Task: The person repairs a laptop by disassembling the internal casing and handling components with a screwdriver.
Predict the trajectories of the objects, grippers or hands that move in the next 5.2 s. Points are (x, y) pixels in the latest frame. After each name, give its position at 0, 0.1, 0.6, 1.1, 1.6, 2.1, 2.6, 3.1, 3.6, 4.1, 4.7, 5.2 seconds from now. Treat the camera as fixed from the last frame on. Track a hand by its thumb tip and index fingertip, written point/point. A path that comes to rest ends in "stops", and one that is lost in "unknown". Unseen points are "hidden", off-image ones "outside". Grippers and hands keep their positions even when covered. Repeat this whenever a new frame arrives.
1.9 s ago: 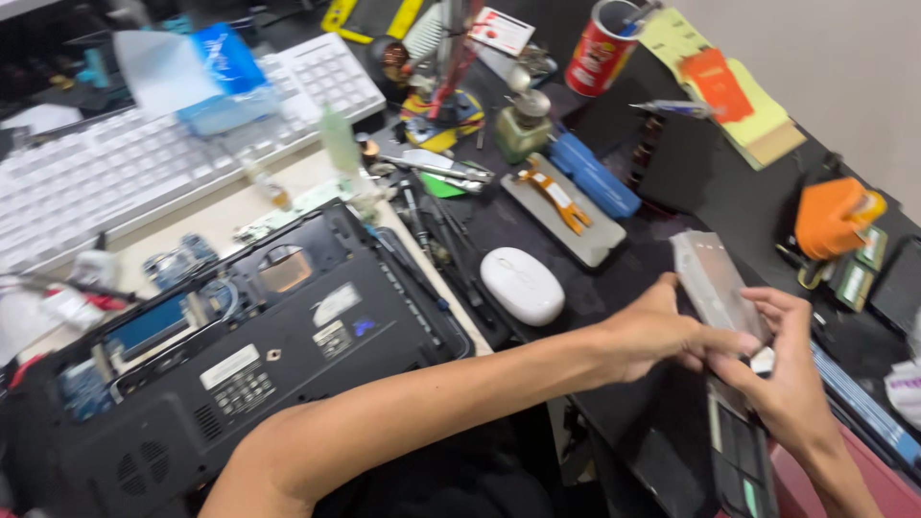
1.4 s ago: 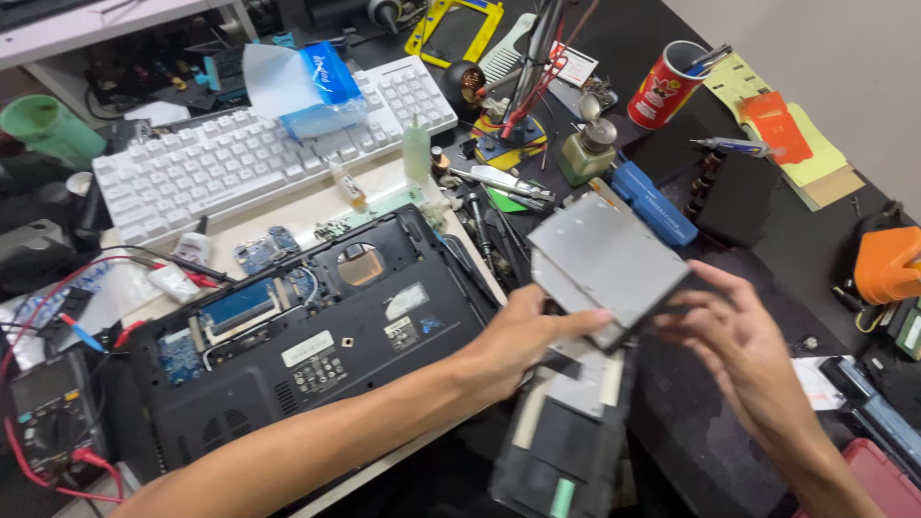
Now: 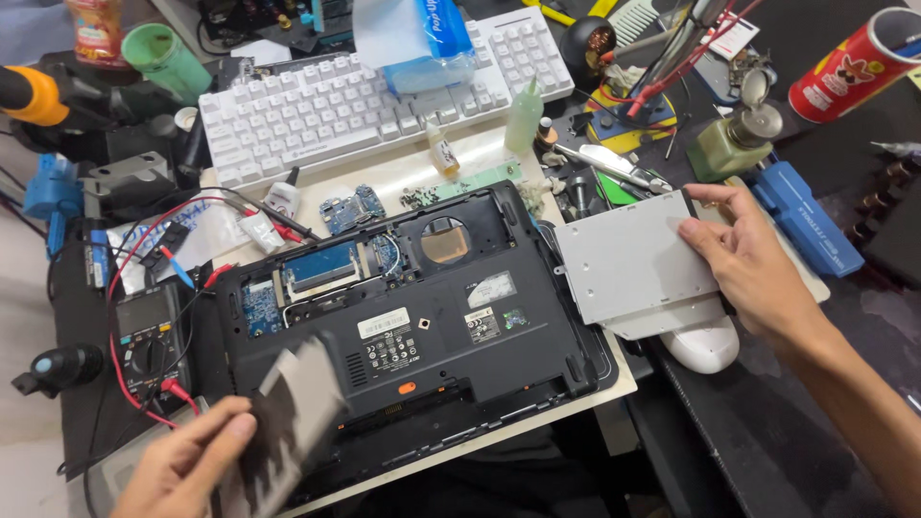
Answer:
silver optical drive: (636, 263) (633, 263) (623, 275) (627, 279) (619, 284) hidden hidden hidden hidden hidden hidden hidden
black laptop access cover: (281, 432) (348, 462) (365, 504) (373, 486) (355, 505) (364, 505) (375, 504) (317, 511) (286, 442) (313, 470) (271, 238) (258, 275)
black laptop: (396, 342) (396, 342) (396, 342) (403, 340) (401, 342) (403, 347) (410, 347) (418, 345) (436, 338) (430, 339) (396, 358) (396, 358)
left hand: (248, 424)/(263, 401) (281, 431)/(309, 423) (514, 439)/(498, 426) (528, 431)/(513, 419) (515, 443)/(508, 444) (516, 449)/(505, 447) (519, 444)/(504, 438) (457, 456)/(451, 430) (380, 342)/(345, 337) (363, 434)/(373, 371) (280, 266)/(232, 177) (228, 309)/(234, 267)
right hand: (684, 226)/(683, 195) (683, 225)/(682, 194) (666, 237)/(666, 206) (668, 235)/(664, 208) (656, 248)/(637, 223) (560, 374)/(562, 296) (550, 371)/(561, 311) (528, 357)/(567, 325) (534, 349)/(579, 321) (535, 352)/(580, 334) (450, 290)/(441, 247) (433, 244)/(390, 227)

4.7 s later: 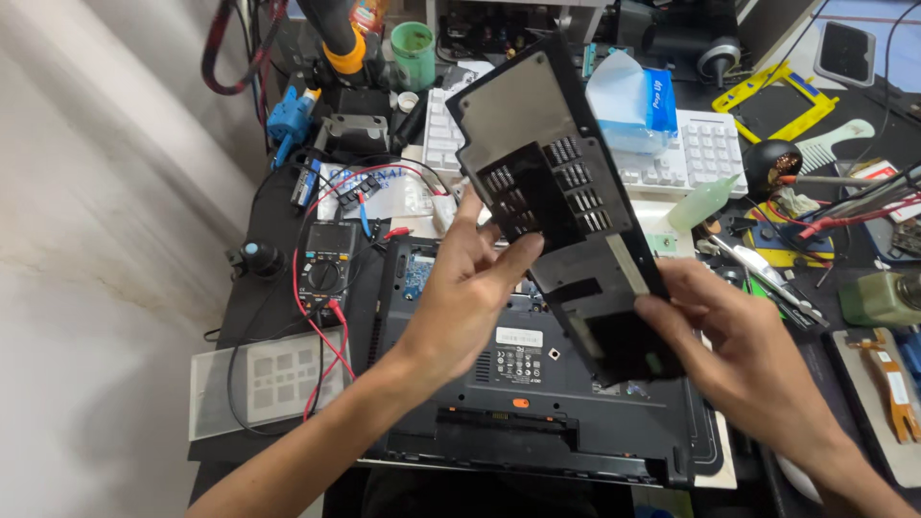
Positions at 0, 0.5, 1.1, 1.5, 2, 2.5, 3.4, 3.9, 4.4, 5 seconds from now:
black laptop access cover: (564, 216) (506, 241) (498, 236) (531, 262) (534, 275) (540, 277) (531, 272) stops
black and blue screwdriver: (715, 334) (715, 334) (715, 334) (715, 334) (715, 334) (715, 334) (715, 334) (720, 321) (765, 300) (711, 298)
left hand: (539, 240)/(514, 159) (449, 259)/(460, 228) (432, 250)/(454, 226) (428, 282)/(449, 252) (419, 297)/(445, 268) (442, 301)/(450, 265) (616, 310)/(646, 268) (607, 326)/(620, 283) (631, 312)/(640, 273) (616, 292)/(620, 276)
right hand: (643, 315)/(639, 276) (617, 271)/(589, 243) (589, 272)/(568, 240) (644, 314)/(634, 271) (650, 331)/(637, 293) (707, 379)/(662, 322) (716, 339)/(712, 309) (709, 342)/(725, 321) (777, 316)/(797, 291) (739, 312)/(757, 279)

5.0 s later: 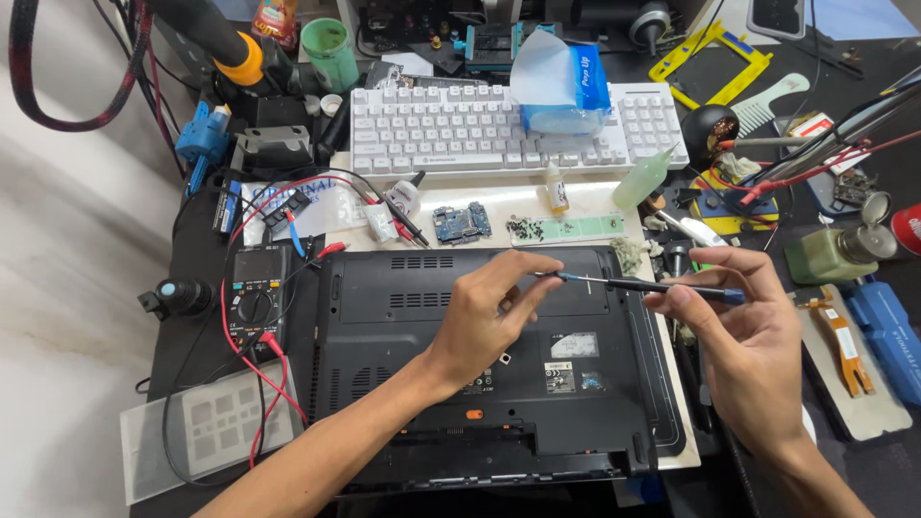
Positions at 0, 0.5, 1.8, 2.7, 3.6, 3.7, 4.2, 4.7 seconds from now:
black and blue screwdriver: (645, 286) (659, 279) (720, 295) (693, 256) (683, 250) (683, 250) (680, 261) (661, 276)
left hand: (554, 288)/(556, 270) (561, 292)/(562, 280) (549, 278)/(560, 287) (556, 322)/(576, 290) (550, 330)/(585, 296) (550, 330)/(583, 296) (569, 305)/(565, 275) (565, 303)/(573, 297)
right hand: (680, 294)/(695, 256) (706, 282)/(743, 250) (760, 308)/(881, 302) (711, 256)/(773, 224) (715, 237)/(757, 214) (713, 231)/(759, 208) (698, 259)/(769, 222) (678, 278)/(751, 254)

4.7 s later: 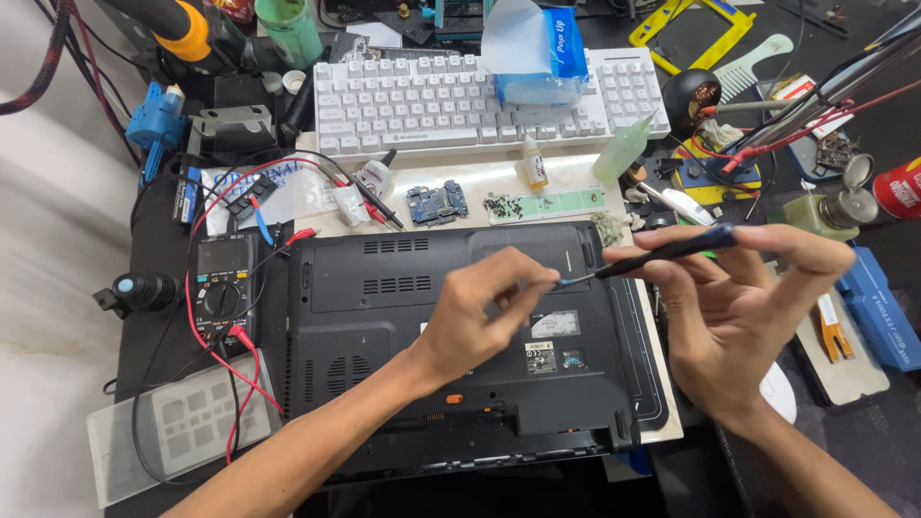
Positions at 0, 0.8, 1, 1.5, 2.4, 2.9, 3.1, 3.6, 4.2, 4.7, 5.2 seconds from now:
black and blue screwdriver: (640, 259) (719, 269) (694, 268) (488, 253) (461, 248) (452, 261) (461, 263) (473, 256) (517, 247) (531, 248) (444, 272)
left hand: (543, 289)/(551, 282) (521, 256)/(536, 258) (493, 241)/(503, 200) (413, 326)/(438, 284) (415, 330)/(440, 289) (411, 329)/(441, 290) (410, 329)/(430, 302) (429, 345)/(412, 316) (370, 284)/(383, 278) (377, 292)/(398, 296) (328, 271)/(331, 223)
right hand: (658, 261)/(735, 234) (760, 280)/(905, 280) (724, 262)/(852, 264) (523, 247)/(549, 210) (483, 232)/(531, 186) (478, 267)/(508, 227) (480, 254)/(507, 210) (502, 249)/(509, 185) (566, 228)/(603, 197) (581, 230)/(628, 215) (495, 252)/(536, 209)

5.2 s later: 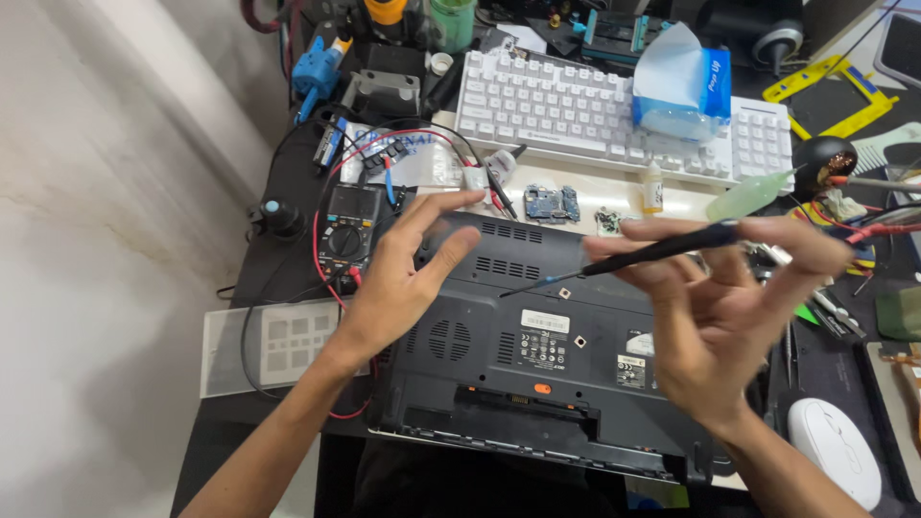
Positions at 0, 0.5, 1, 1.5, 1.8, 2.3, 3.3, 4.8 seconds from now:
black and blue screwdriver: (626, 259) (510, 239) (497, 239) (500, 230) (498, 231) (487, 249) (703, 325) (703, 325)
left hand: (472, 243)/(477, 201) (456, 278)/(455, 234) (457, 280)/(456, 235) (454, 283)/(454, 242) (458, 278)/(461, 240) (471, 323)/(451, 274) (700, 513)/(719, 479) outside
right hand: (655, 256)/(730, 221) (529, 243)/(563, 204) (477, 234)/(527, 185) (507, 214)/(538, 171) (508, 208)/(538, 180) (482, 234)/(515, 205) (856, 468)/(856, 434) outside

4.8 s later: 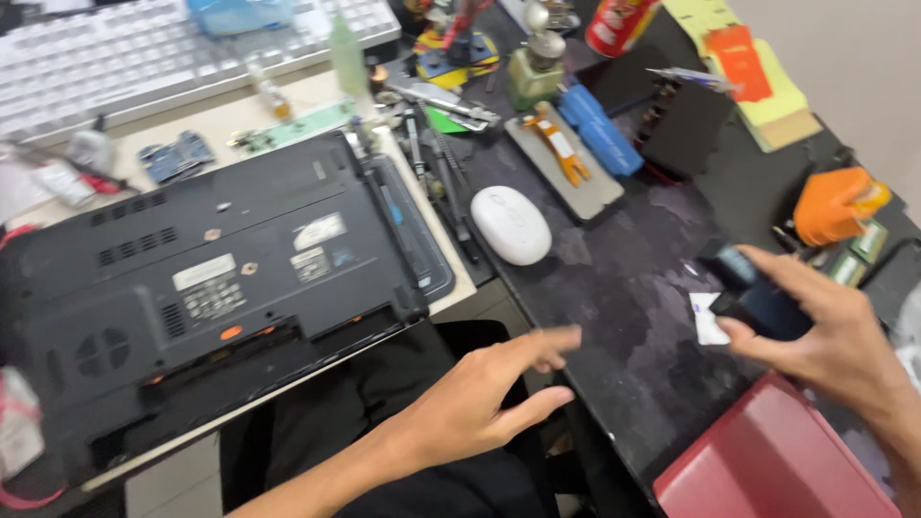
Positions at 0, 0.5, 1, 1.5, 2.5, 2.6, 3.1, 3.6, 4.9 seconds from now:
black laptop access cover: (199, 213) (199, 213) (199, 213) (199, 213) (199, 213) (199, 213) (199, 213) (199, 213) (151, 210)
black laptop: (213, 291) (213, 291) (213, 291) (213, 291) (213, 291) (213, 291) (213, 291) (213, 291) (217, 258)
long black laptop battery: (755, 295) (476, 400) (88, 474) (84, 491) (147, 444) (149, 440) (158, 431) (191, 415) (42, 379)
left hand: (572, 400)/(582, 335) (395, 393)/(393, 343) (102, 434)/(76, 398) (135, 509)/(95, 458) (137, 484)/(101, 457) (137, 482)/(101, 455) (152, 473)/(109, 441) (203, 464)/(164, 411) (74, 393)/(80, 349)
right hand: (727, 331)/(745, 256) (463, 414)/(436, 351) (367, 355)/(370, 331) (342, 412)/(307, 340) (349, 386)/(336, 352) (351, 387)/(337, 351) (355, 388)/(336, 349) (394, 376)/(369, 338) (404, 266)/(382, 193)

